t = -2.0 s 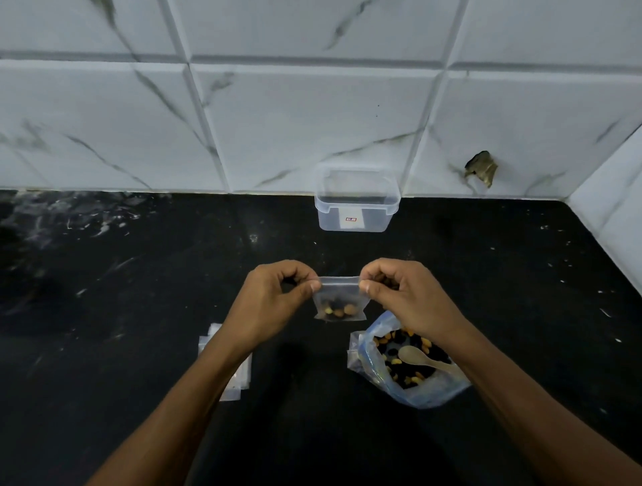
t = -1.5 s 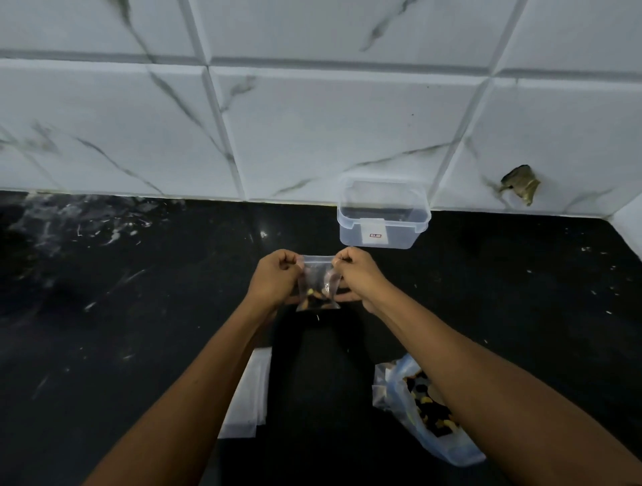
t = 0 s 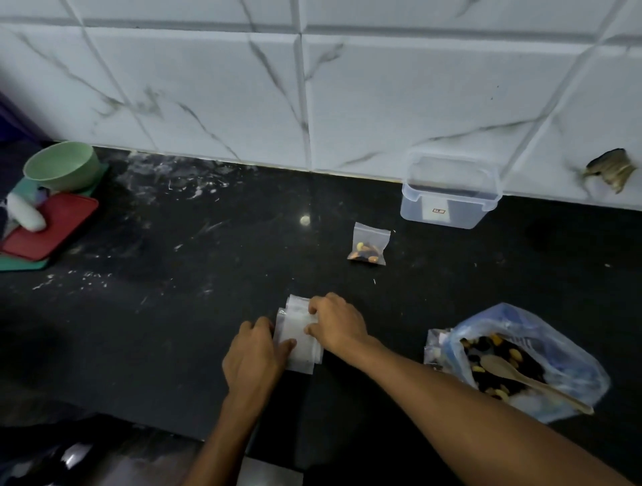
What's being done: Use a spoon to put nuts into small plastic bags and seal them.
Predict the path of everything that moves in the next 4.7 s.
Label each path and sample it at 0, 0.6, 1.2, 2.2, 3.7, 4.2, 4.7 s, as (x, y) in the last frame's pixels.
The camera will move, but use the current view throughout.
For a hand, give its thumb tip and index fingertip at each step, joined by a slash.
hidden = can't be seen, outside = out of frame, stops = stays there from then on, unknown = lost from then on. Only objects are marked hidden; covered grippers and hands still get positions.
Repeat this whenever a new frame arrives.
small clear zip bag: (300, 331) (307, 315) (435, 270) (487, 309) (461, 356) (461, 344) (467, 349)
small wooden spoon: (522, 379) (522, 379) (522, 379) (522, 379) (494, 369) (533, 375) (560, 385)
left hand: (293, 336)/(275, 329) (287, 294)/(290, 308) (432, 275)/(443, 298) (526, 352)/(501, 272) (478, 387)/(475, 334) (479, 373)/(474, 316) (486, 382)/(480, 318)
right hand: (306, 327)/(309, 311) (322, 295)/(318, 298) (441, 288)/(441, 286) (509, 298)/(508, 314) (510, 377)/(502, 375) (568, 388)/(560, 391) (612, 399)/(604, 405)

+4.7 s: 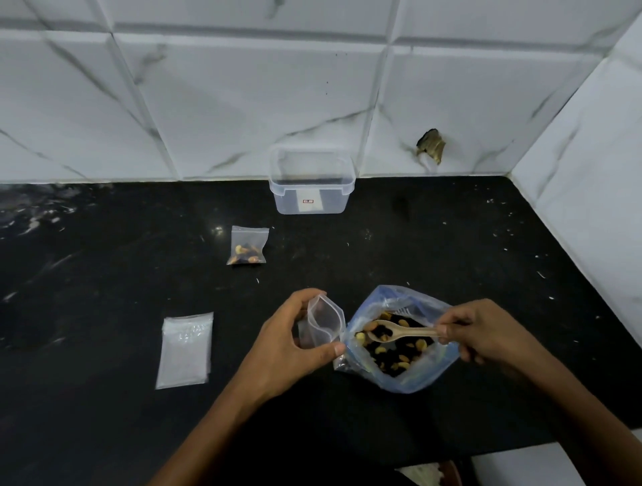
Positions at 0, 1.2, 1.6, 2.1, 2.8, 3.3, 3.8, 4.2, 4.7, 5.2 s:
small clear zip bag: (322, 324) (327, 333) (341, 356) (329, 341) (343, 309) (325, 329) (340, 346) (337, 345) (334, 331) (339, 319)
small wooden spoon: (403, 331) (418, 326) (390, 345) (388, 327) (380, 300) (418, 315) (373, 334) (372, 332) (400, 307) (365, 311)
left hand: (342, 348)/(328, 292) (349, 346)/(336, 311) (360, 374)/(353, 341) (351, 356)/(340, 320) (367, 330)/(351, 285) (344, 344)/(330, 307) (357, 362)/(350, 324) (354, 359)/(345, 323) (352, 349)/(342, 309) (361, 337)/(347, 299)
right hand: (439, 330)/(435, 336) (436, 319)/(432, 326) (408, 340)/(400, 343) (416, 323)/(410, 327) (404, 294)/(396, 298) (442, 305)/(435, 309) (392, 332)/(384, 333) (390, 328)/(383, 331) (442, 308)/(431, 312) (397, 358)/(389, 339)

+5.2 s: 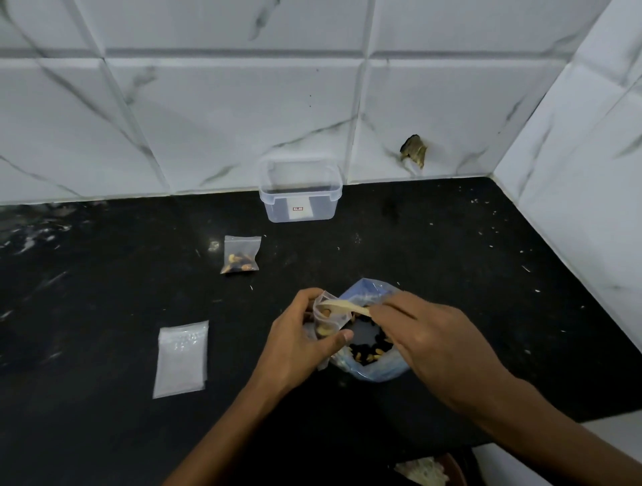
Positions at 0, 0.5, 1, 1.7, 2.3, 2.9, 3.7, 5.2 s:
small clear zip bag: (329, 318) (325, 333) (327, 331) (322, 327) (324, 320) (322, 328) (315, 324) (320, 335)
small wooden spoon: (351, 307) (392, 322) (365, 330) (384, 303) (360, 295) (364, 322) (364, 327) (386, 331)
left hand: (350, 333)/(335, 298) (342, 352)/(332, 313) (347, 346)/(335, 311) (342, 341)/(327, 303) (342, 333)/(327, 301) (339, 336)/(330, 311) (333, 331)/(322, 307) (337, 350)/(323, 313)
right hand: (383, 350)/(376, 333) (406, 318)/(401, 319) (378, 329)/(372, 331) (424, 302)/(414, 305) (396, 320)/(388, 310) (385, 319)/(384, 329) (390, 326)/(384, 329) (403, 319)/(400, 325)

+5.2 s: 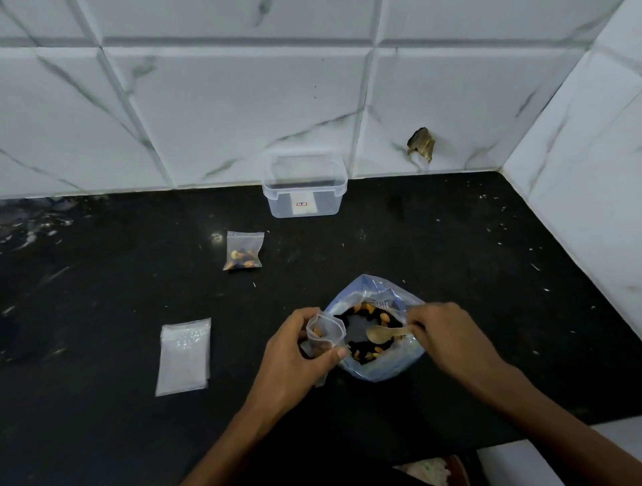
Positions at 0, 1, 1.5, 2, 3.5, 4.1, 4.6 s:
small clear zip bag: (324, 336) (320, 326) (332, 317) (326, 312) (348, 284) (344, 286) (338, 266)
small wooden spoon: (391, 332) (391, 318) (363, 307) (367, 298) (379, 334) stops
left hand: (341, 352)/(328, 313) (339, 341)/(325, 306) (352, 335)/(338, 297) (347, 326)/(330, 291) (317, 301)/(333, 296) (325, 260)/(335, 258) (343, 239)/(347, 238)
right hand: (409, 320)/(406, 325) (426, 317)/(418, 320) (397, 300)/(388, 304) (404, 322)/(392, 312) (376, 275)/(362, 273) (368, 264)/(360, 247) (359, 250)/(351, 248)

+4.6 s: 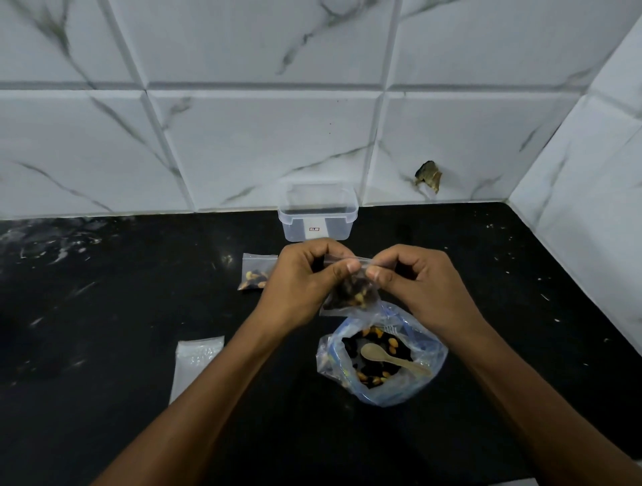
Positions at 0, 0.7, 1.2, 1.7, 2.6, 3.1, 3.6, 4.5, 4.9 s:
small clear zip bag: (350, 288) (346, 282) (318, 278) (271, 299) (256, 287) stops
small clear zip bag: hidden hidden hidden hidden (201, 373) (201, 373) (202, 370) (274, 293) (322, 300)
left hand: (355, 262)/(359, 261) (323, 260)/(329, 261) (293, 259)/(300, 262) (250, 281)/(256, 286) (235, 270)/(240, 274) (177, 336)/(176, 336) (199, 380)/(179, 370) (256, 277)/(269, 293) (321, 303)/(332, 314)
right hand: (370, 273)/(362, 271) (371, 263)/(366, 262) (349, 263)/(343, 265) (291, 282)/(287, 283) (273, 270)/(270, 271) (238, 317)/(237, 323) (212, 350)/(214, 346) (270, 304)/(277, 301) (321, 328)/(327, 325)

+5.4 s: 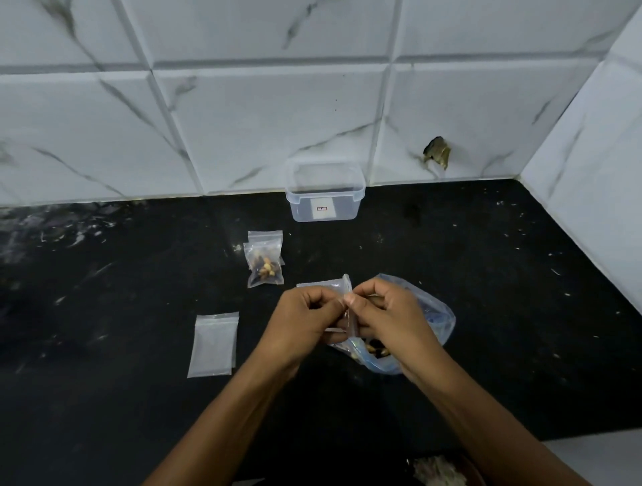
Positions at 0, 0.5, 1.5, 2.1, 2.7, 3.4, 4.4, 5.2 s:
small clear zip bag: (336, 299) (356, 313) (343, 294) (352, 347) (354, 347) (359, 310) (344, 319) (348, 312)
small wooden spoon: (396, 330) (396, 330) (396, 330) (405, 325) (387, 335) (401, 292) (399, 320) (377, 330)
left hand: (342, 301)/(354, 309) (360, 304)/(352, 282) (371, 316)/(353, 267) (373, 373)/(367, 318) (374, 374)/(364, 316) (382, 331)/(366, 287) (367, 331)/(350, 303) (369, 326)/(356, 296)
right hand: (346, 298)/(345, 297) (372, 289)/(373, 298) (396, 275)/(396, 280) (415, 328)/(409, 310) (402, 329)/(395, 333) (434, 282)/(428, 288) (414, 316)/(410, 320) (387, 325)/(382, 328)

